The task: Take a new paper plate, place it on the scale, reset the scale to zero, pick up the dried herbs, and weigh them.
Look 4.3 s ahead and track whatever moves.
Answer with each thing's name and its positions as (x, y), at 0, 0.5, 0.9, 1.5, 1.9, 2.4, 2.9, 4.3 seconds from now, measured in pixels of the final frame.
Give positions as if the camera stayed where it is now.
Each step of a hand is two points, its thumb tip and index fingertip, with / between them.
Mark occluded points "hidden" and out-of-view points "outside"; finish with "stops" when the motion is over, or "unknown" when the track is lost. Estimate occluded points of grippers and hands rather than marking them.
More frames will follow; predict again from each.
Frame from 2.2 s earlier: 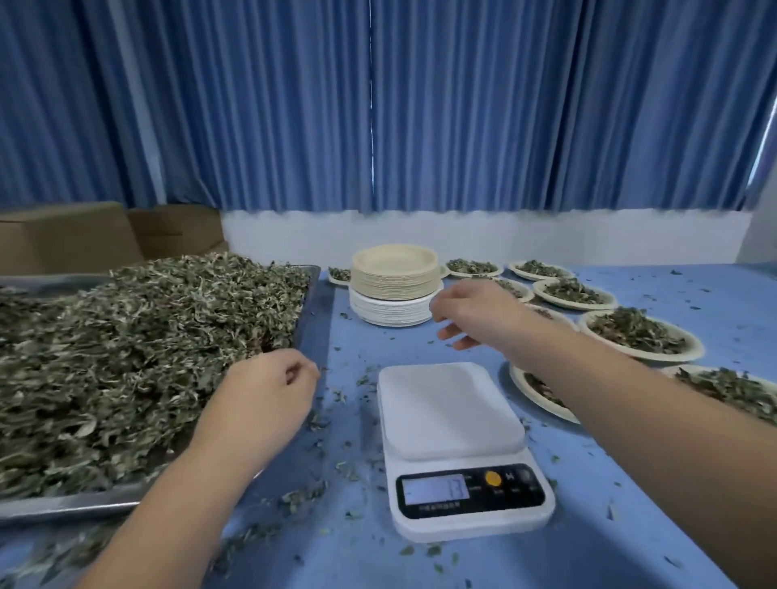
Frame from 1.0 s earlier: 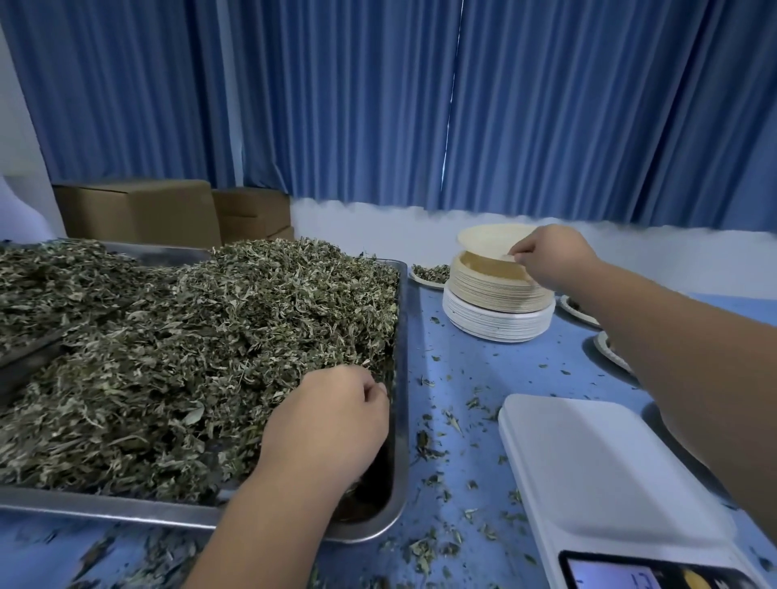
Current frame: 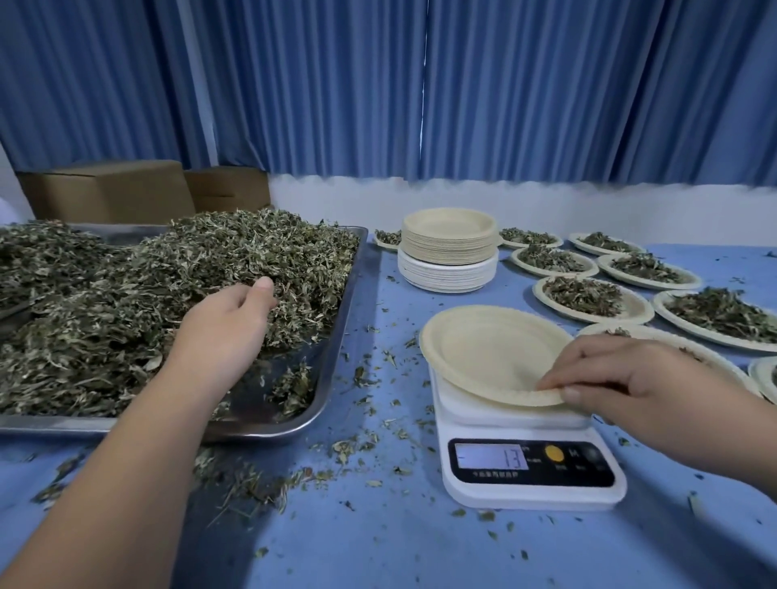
left hand: (262, 271)/(281, 300) (270, 285)/(280, 300) (315, 334)/(305, 337) (327, 320)/(308, 340) (343, 331)/(310, 376) (359, 362)/(305, 373) (361, 377)/(298, 416) (335, 274)/(316, 330)
right hand: (557, 390)/(534, 398) (572, 360)/(560, 372) (579, 347)/(570, 362) (576, 349)/(572, 361) (579, 348)/(565, 360) (571, 353)/(555, 365) (573, 353)/(555, 365) (576, 341)/(572, 357)

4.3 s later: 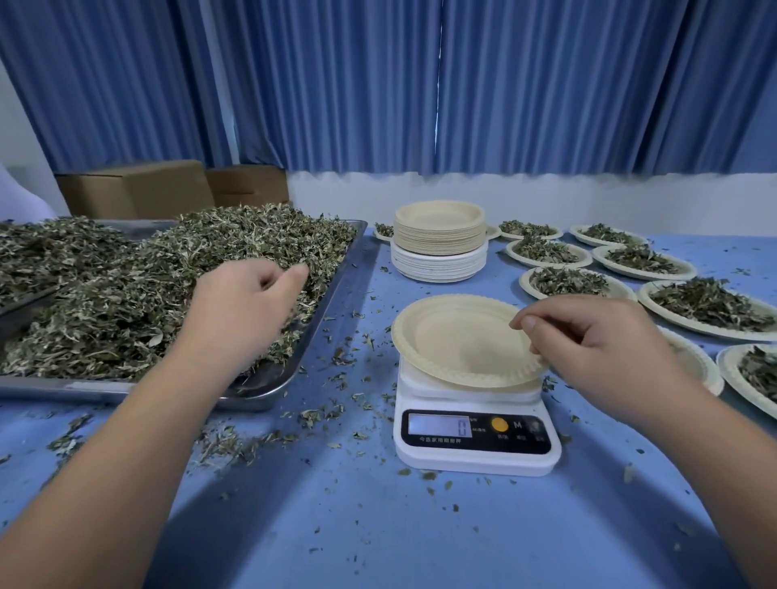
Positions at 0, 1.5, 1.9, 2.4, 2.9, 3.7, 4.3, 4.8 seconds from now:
left hand: (303, 260)/(286, 310) (300, 301)/(273, 320) (330, 339)/(301, 349) (328, 356)/(274, 387) (309, 325)/(268, 358) (538, 273)/(493, 299) (339, 269)/(341, 278) (301, 314)/(295, 310)
right hand: (522, 321)/(511, 334) (538, 320)/(520, 330) (531, 323)/(518, 335) (534, 324)/(517, 334) (536, 320)/(522, 332) (549, 311)/(538, 326) stops

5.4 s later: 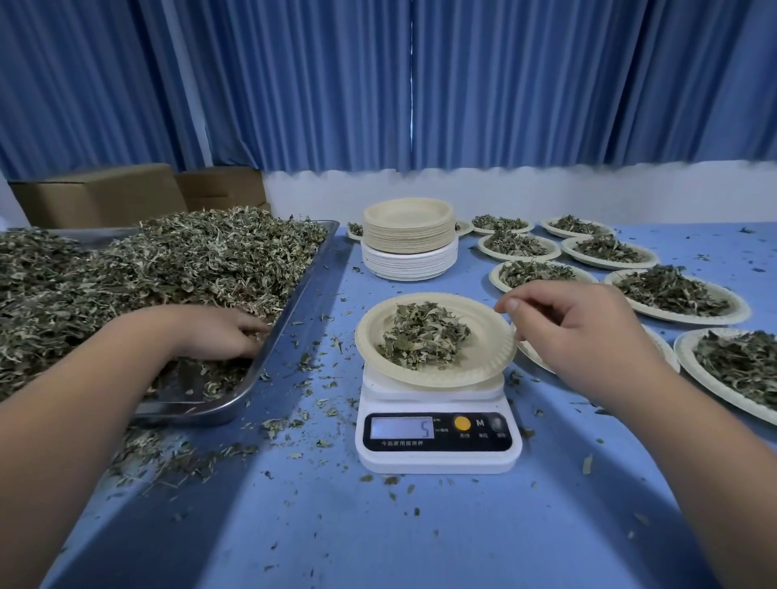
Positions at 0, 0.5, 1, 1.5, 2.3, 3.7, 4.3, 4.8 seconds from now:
handful of dried herbs: hidden (237, 358) (232, 324) (221, 309) (416, 243) (453, 322) stops
left hand: (265, 348)/(273, 324) (238, 372)/(258, 341) (238, 320)/(226, 307) (217, 308)/(224, 287) (423, 235)/(425, 248) (291, 283)/(287, 305) (362, 320)/(347, 365) (368, 335)/(345, 360)
right hand: (507, 305)/(493, 320) (503, 309)/(487, 323) (499, 312)/(486, 327) (499, 313)/(486, 326) (530, 296)/(514, 310) (506, 308)/(493, 325) (516, 309)/(501, 322) (513, 330)/(500, 334)

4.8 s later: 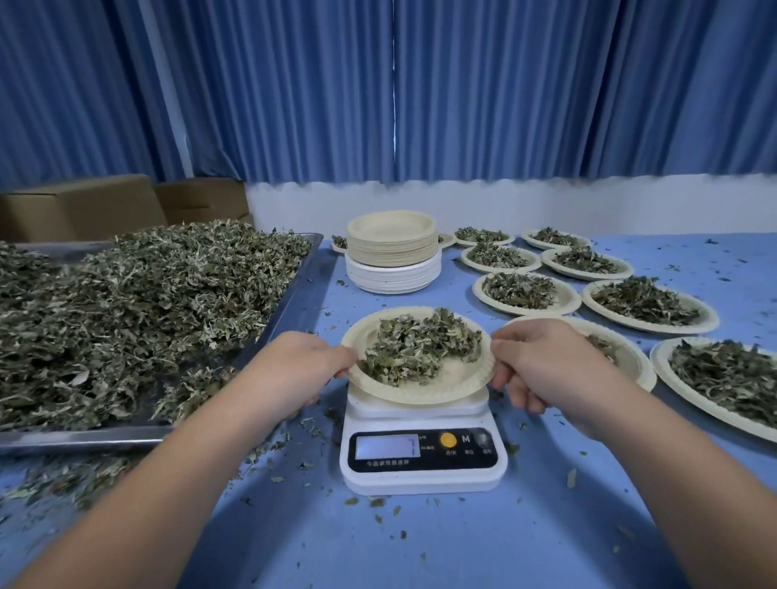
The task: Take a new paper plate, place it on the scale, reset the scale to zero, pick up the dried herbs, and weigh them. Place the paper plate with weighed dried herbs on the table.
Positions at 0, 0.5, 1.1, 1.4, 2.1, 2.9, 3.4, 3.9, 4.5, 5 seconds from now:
beige paper plate: (419, 355) (414, 347) (434, 241) (469, 226) (627, 202) (631, 244) stops
handful of dried herbs: (439, 336) (437, 327) (455, 224) (486, 213) (641, 195) (637, 241) stops
left hand: (353, 351)/(330, 378) (347, 341)/(329, 370) (386, 234)/(374, 255) (431, 222)/(428, 229) (539, 198)/(548, 210) (543, 178)/(552, 183) (452, 153)/(459, 153) (357, 233)/(363, 232) (350, 303)/(363, 303) (353, 321)/(364, 321)
right hand: (497, 343)/(485, 348) (487, 348)/(478, 339) (495, 239)/(485, 229) (513, 216)/(511, 209) (665, 202)/(675, 197) (643, 240)/(643, 254) (532, 177)/(527, 176) (463, 228)/(457, 226) (489, 258)/(486, 262) (406, 233)/(403, 229)

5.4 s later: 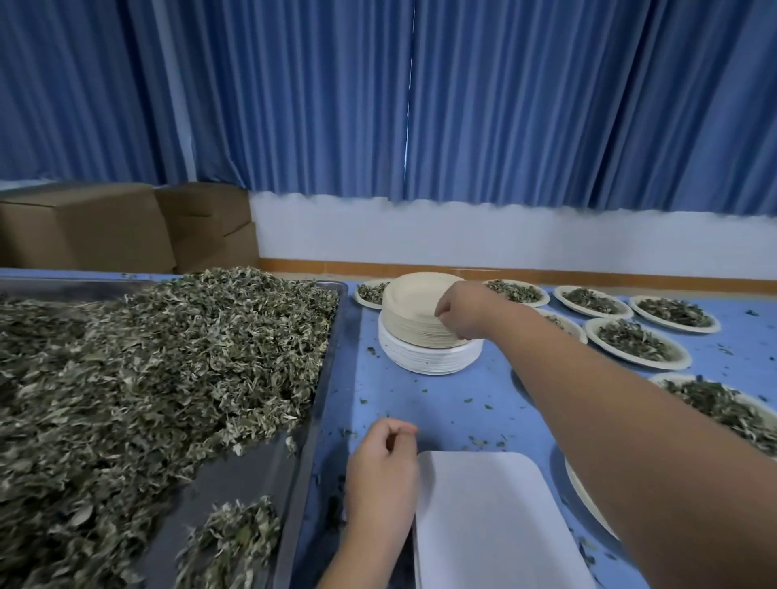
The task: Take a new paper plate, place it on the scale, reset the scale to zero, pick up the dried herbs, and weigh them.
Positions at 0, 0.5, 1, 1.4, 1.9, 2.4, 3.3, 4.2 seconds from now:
beige paper plate: (430, 298) (429, 294) (429, 276) (497, 420) (500, 523) (511, 528) stops
handful of dried herbs: (228, 544) (228, 544) (228, 544) (228, 544) (228, 544) (228, 544) (228, 544) (243, 554)
left hand: (405, 433)/(419, 438) (407, 433)/(422, 440) (404, 435)/(419, 433) (385, 421)/(406, 423) (372, 412)/(390, 413) (343, 375)/(321, 356) (297, 503)/(287, 446) (271, 573)/(275, 561)
right hand: (458, 314)/(442, 331) (451, 308)/(440, 314) (455, 299)/(448, 304) (555, 493)/(528, 483) outside (589, 533)/(597, 560) (594, 512)/(598, 535) (595, 511)/(601, 540)

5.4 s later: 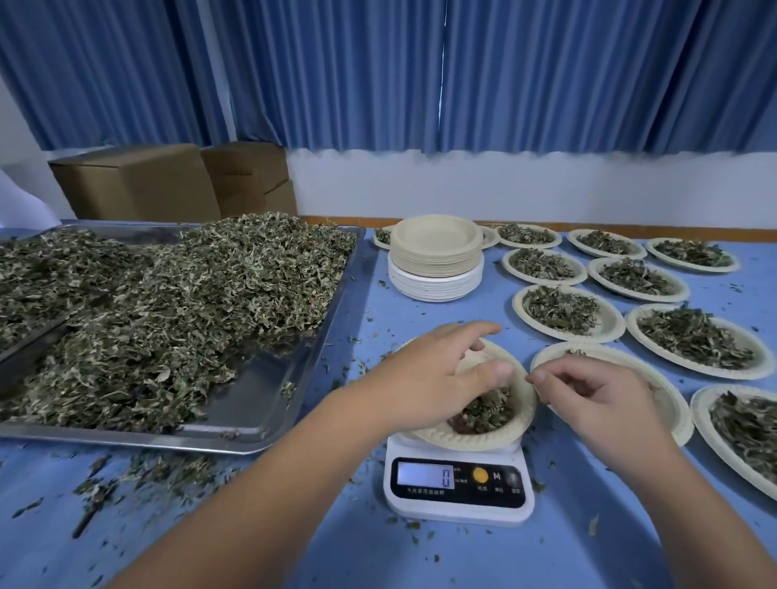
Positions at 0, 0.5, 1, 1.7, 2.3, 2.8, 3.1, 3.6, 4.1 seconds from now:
handful of dried herbs: (481, 407) (462, 401) stops
handful of dried herbs: hidden hidden hidden hidden (298, 342) (291, 352) (279, 341) (281, 320) (385, 288)
left hand: (508, 363)/(503, 323) (393, 305)/(426, 296) (306, 325)/(296, 294) (302, 333)/(292, 318) (303, 352)/(309, 319) (293, 357)/(301, 339) (269, 339)/(288, 332) (277, 313)/(282, 300) (376, 277)/(400, 278)
right hand: (532, 377)/(530, 393) (527, 375)/(528, 391) (554, 410)/(564, 431) (537, 486)/(538, 474) (524, 484)/(520, 458) (544, 470)/(547, 475) (513, 381)/(508, 360) (514, 377)/(512, 376) (523, 370)/(523, 371)

